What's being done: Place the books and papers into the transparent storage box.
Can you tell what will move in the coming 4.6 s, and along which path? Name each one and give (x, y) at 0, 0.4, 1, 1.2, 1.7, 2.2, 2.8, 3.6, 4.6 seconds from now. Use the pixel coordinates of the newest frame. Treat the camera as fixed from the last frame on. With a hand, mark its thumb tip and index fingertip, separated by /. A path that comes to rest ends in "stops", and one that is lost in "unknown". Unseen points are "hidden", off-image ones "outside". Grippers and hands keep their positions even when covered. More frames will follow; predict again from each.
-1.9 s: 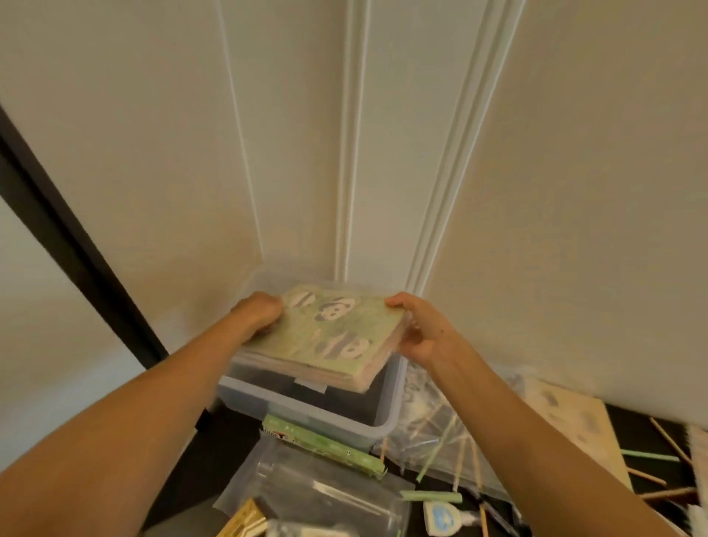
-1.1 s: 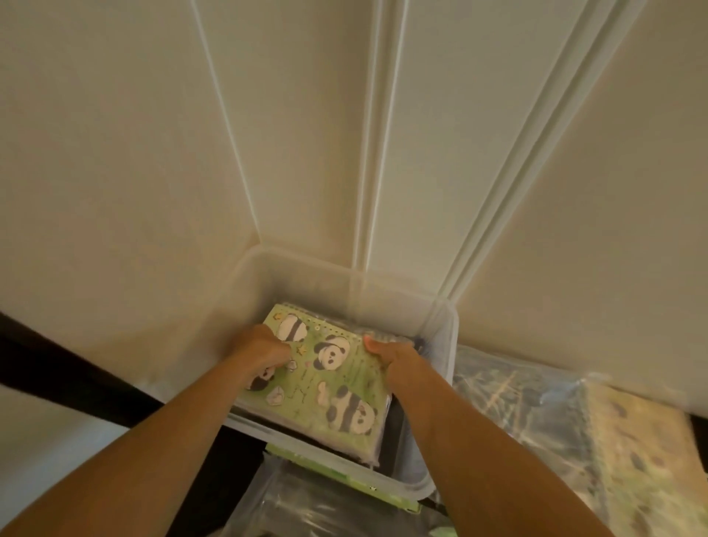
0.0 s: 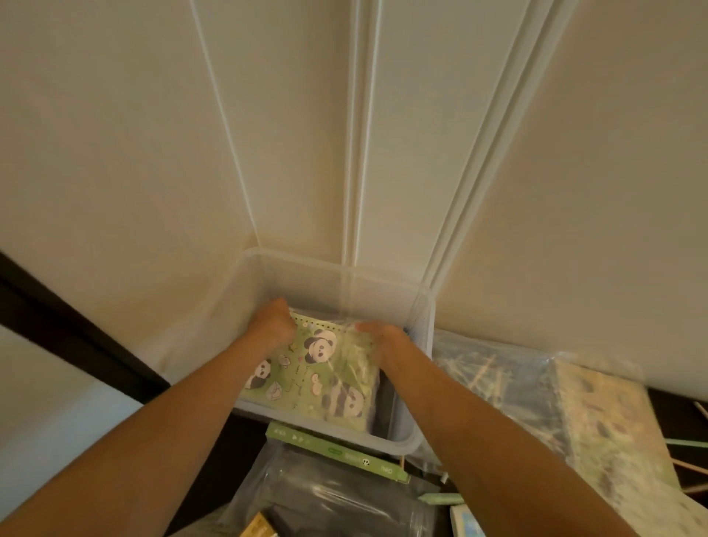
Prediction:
clear plastic bag: (498, 393) (498, 393) (498, 393) (497, 424) outside outside outside hidden hidden
left hand: (283, 317)/(280, 311) (361, 265)/(349, 251) (539, 471)/(514, 441) (542, 494)/(514, 457) outside outside (486, 535)/(479, 510) outside outside
right hand: (346, 326)/(361, 332) (460, 287)/(458, 288) (646, 483)/(670, 471) (650, 496)/(656, 501) outside outside outside outside outside

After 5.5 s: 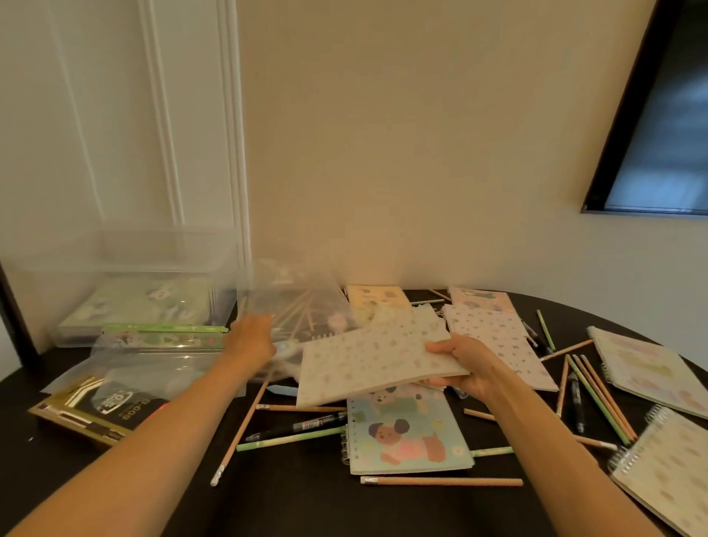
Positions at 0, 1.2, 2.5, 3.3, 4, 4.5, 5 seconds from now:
clear plastic bag: (299, 310) (305, 316) (371, 318) (342, 319) (348, 320) (347, 315) (345, 332)
pale white-green patterned notebook: (376, 354) (377, 338) (353, 301) (321, 297) (327, 301) (329, 301) (335, 331)
yellow patterned spiral notebook: (389, 313) (389, 313) (389, 313) (389, 313) (400, 343) (411, 315) (466, 300)
left hand: (272, 344)/(269, 322) (337, 331)/(335, 326) (343, 324)/(336, 322) (318, 319)/(310, 305) (323, 318)/(314, 308) (322, 319)/(314, 310) (317, 358)/(323, 355)
right hand: (424, 350)/(424, 340) (397, 357)/(390, 339) (359, 338)/(363, 324) (447, 360)/(448, 379) (431, 362)/(446, 365) (439, 342)/(435, 328) (477, 336)/(476, 323)

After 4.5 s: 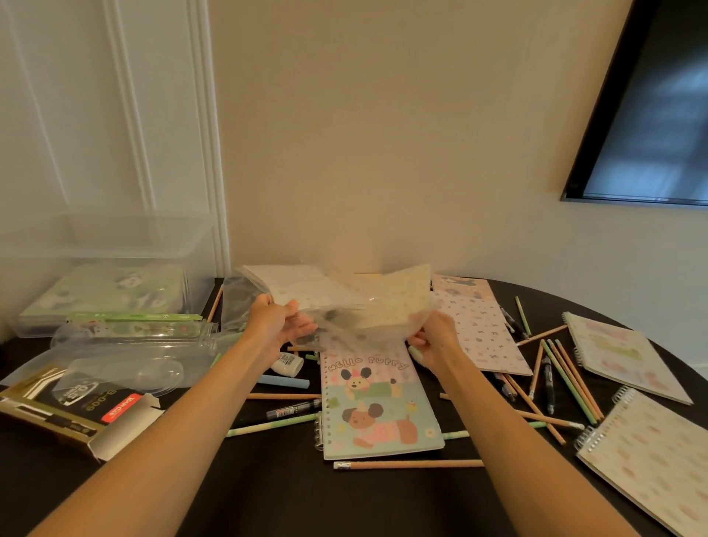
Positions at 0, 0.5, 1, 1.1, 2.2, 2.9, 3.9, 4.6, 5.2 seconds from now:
clear plastic bag: (321, 301) (320, 318) (282, 321) (282, 321) (282, 321) (303, 314) (308, 302) (307, 306) (327, 317)
pale white-green patterned notebook: (301, 287) (307, 317) (275, 323) (275, 323) (275, 323) (275, 323) hidden hidden hidden
yellow patterned spiral notebook: (387, 301) (445, 287) (372, 263) (363, 256) (404, 337) (403, 342) (299, 306) (298, 306) (304, 314)
left hand: (298, 306)/(290, 297) (292, 345)/(299, 342) (342, 289)/(338, 287) (320, 288)/(312, 279) (328, 377)/(329, 327) (291, 337)/(301, 333) (343, 307)/(344, 312) (335, 324)/(344, 317) (438, 306)/(435, 275)
right hand: (417, 328)/(413, 314) (454, 322)/(454, 308) (386, 310)/(382, 294) (383, 310)/(379, 286) (457, 332)/(459, 328) (451, 332)/(455, 320) (347, 335)/(335, 322) (336, 338)/(337, 359) (507, 335)/(499, 335)

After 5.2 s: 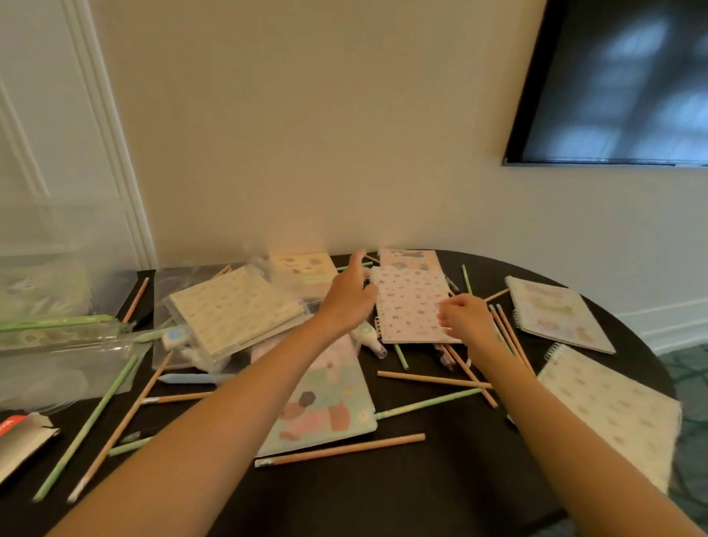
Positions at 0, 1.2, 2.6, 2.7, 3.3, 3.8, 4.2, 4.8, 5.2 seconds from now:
clear plastic bag: (243, 310) (243, 310) (232, 305) (233, 301) (224, 294) (226, 295) (229, 290) (224, 291) (228, 298)
pink patterned spiral notebook: (413, 304) (388, 266) (374, 376) (367, 363) (326, 329) (264, 322) (232, 297) (218, 294) (216, 297)
left hand: (369, 283)/(366, 250) (337, 251)/(331, 233) (244, 336)/(248, 325) (235, 323)/(240, 332) (221, 318)/(226, 317) (241, 325)/(244, 295) (268, 275)/(274, 259) (270, 284)/(281, 274) (270, 295)/(268, 313)
right hand: (443, 306)/(436, 306) (417, 274)/(415, 256) (413, 342)/(404, 315) (410, 340)/(405, 314) (376, 324)/(394, 299) (288, 349)/(295, 334) (280, 322)/(282, 295) (268, 320)/(266, 324) (297, 331)/(294, 329)

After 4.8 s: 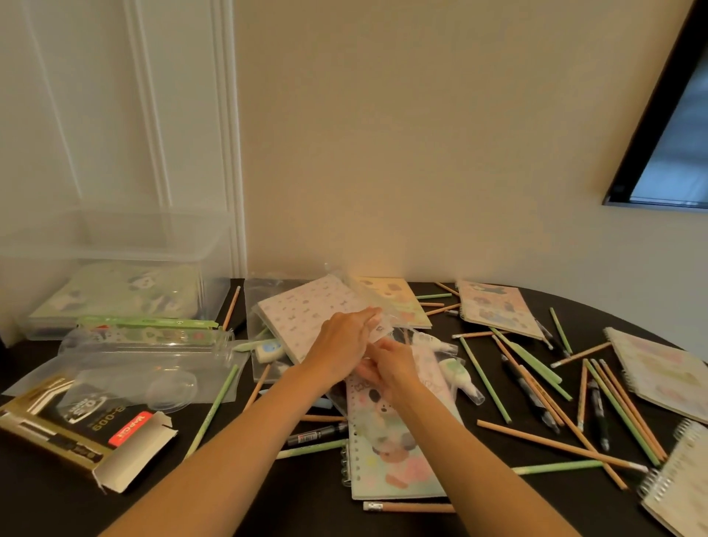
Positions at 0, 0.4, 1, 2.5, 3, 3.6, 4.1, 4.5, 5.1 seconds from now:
clear plastic bag: (326, 313) (332, 321) (326, 330) (326, 330) (326, 330) (322, 317) (327, 314) (324, 315) (331, 317)
cream patterned spiral notebook: (680, 482) (680, 482) (680, 482) (501, 362) (481, 369) (434, 360) (415, 355) (403, 362) (367, 344)
left hand: (376, 313)/(382, 303) (376, 325)/(372, 343) (638, 447)/(640, 452) (447, 267)/(450, 275) (367, 374)/(354, 327) (319, 344)/(319, 345) (308, 352)/(319, 352) (313, 350)/(316, 347) (335, 341)/(331, 336)
right hand: (363, 347)/(364, 351) (395, 364)/(390, 361) outside (616, 377)/(601, 361) (552, 375)/(541, 352) (500, 364)/(510, 343) (478, 366)/(492, 351) (460, 388)/(469, 361) (392, 371)/(398, 358)

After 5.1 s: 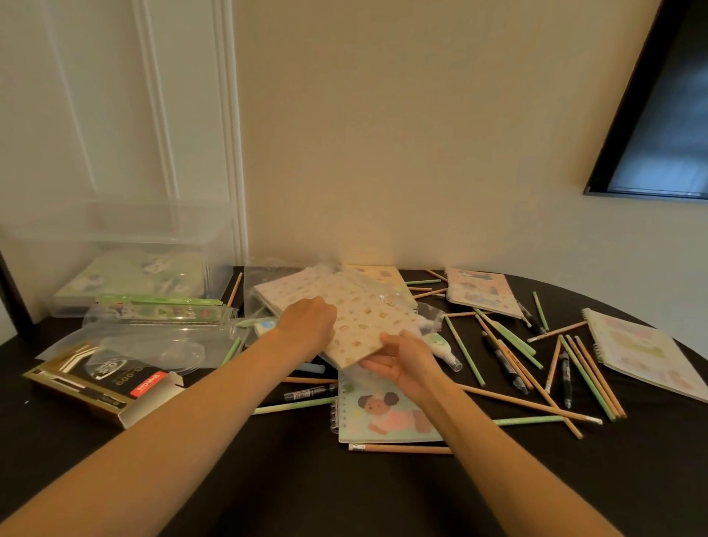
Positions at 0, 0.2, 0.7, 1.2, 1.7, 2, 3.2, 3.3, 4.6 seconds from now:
clear plastic bag: (323, 293) (329, 295) (317, 280) (313, 281) (328, 289) (330, 298) (327, 300) (325, 298) (328, 285)
cream patterned spiral notebook: (356, 318) (351, 314) (310, 281) (307, 282) (318, 288) (321, 292) (316, 295) (316, 295) (326, 280)
left hand: (326, 313)/(323, 310) (343, 295)/(349, 286) (360, 279)/(362, 275) (366, 275)/(360, 280) (359, 312)/(338, 330) (327, 362)/(347, 328) (293, 311)/(300, 324) (290, 308)/(294, 323) (291, 289)/(297, 291)
right hand: (377, 338)/(384, 330) (376, 337)/(373, 325) (355, 306)/(349, 288) (340, 305)/(339, 292) (383, 320)/(379, 321) (464, 309)/(448, 297) (392, 296)/(384, 303) (391, 291)/(382, 302) (384, 276)/(381, 284)

